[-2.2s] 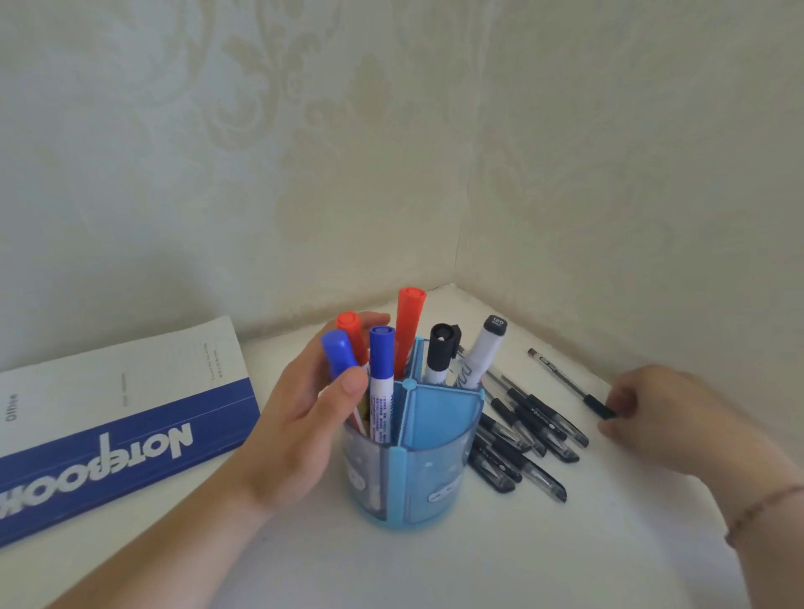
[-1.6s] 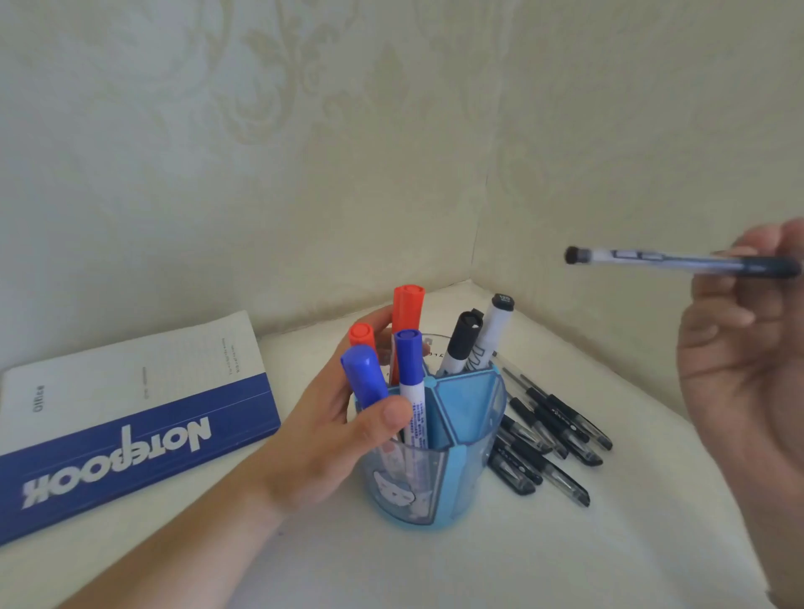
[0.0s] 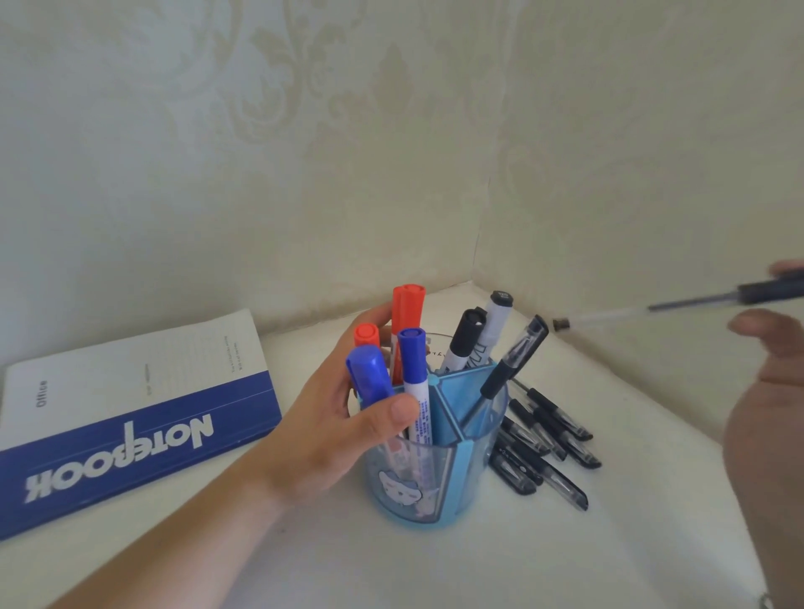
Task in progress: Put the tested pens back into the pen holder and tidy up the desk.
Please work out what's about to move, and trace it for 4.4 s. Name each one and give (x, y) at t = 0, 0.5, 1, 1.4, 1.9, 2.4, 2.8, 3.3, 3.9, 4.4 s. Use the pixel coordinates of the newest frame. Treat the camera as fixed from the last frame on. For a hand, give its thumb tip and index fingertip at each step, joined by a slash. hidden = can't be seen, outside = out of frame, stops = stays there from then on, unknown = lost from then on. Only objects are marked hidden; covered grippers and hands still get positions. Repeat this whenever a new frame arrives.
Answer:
black gel pen: (548, 407) (548, 407) (548, 407) (550, 406) (538, 405) (499, 401) stops
black gel pen: (557, 431) (557, 431) (557, 431) (557, 431) (557, 431) (557, 431) (564, 430) (684, 327) hidden hidden
black gel pen: hidden hidden hidden hidden (532, 425) (532, 425) (532, 425) (532, 425) (532, 425) (553, 393)

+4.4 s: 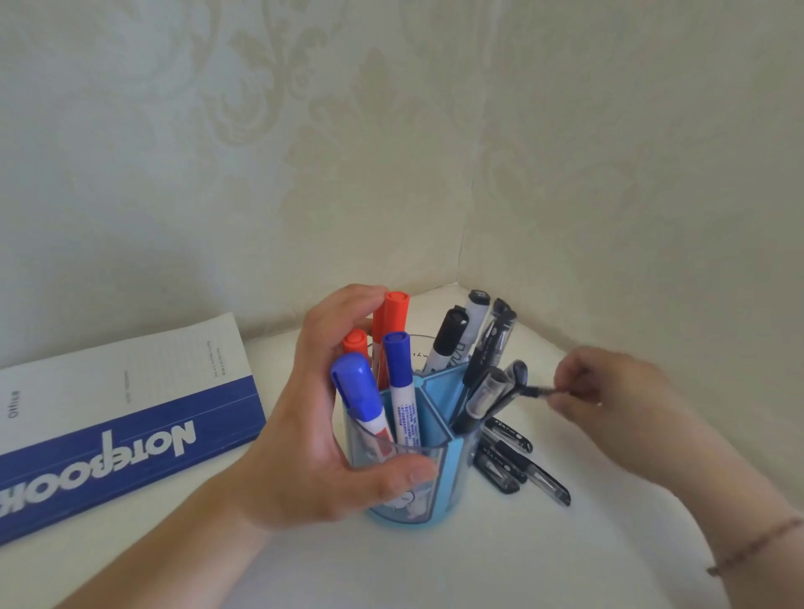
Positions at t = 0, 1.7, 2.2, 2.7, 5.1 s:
black gel pen: (525, 466) (510, 434) hidden hidden hidden
black gel pen: (505, 433) (505, 433) (505, 433) (505, 433) (485, 385)
left hand: (430, 456)/(393, 296) (413, 433)/(383, 296) unknown
right hand: (542, 395)/(557, 396) (531, 466)/(551, 456) unknown

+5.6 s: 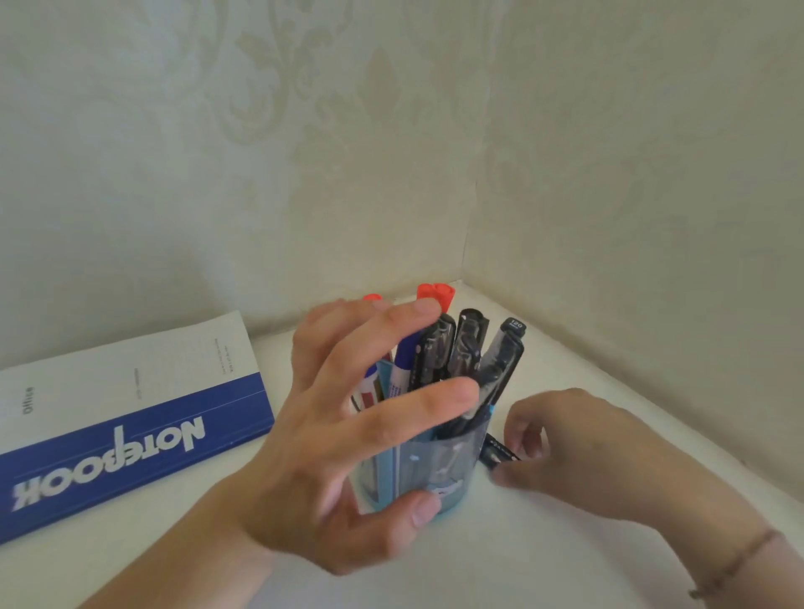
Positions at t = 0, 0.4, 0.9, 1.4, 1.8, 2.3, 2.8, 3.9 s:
blue pen holder: (423, 450) (423, 449) (421, 449) (420, 448) (423, 448) hidden hidden (481, 289)
black gel pen: (500, 451) (517, 392) (506, 395) (482, 399) (482, 399) hidden hidden hidden
black gel pen: (489, 460) (489, 460) (489, 460) (489, 460) (499, 441) hidden hidden hidden
left hand: (440, 468)/(478, 368) (444, 458)/(452, 391) unknown
right hand: (485, 470)/(512, 453) (521, 389)/(530, 396) unknown

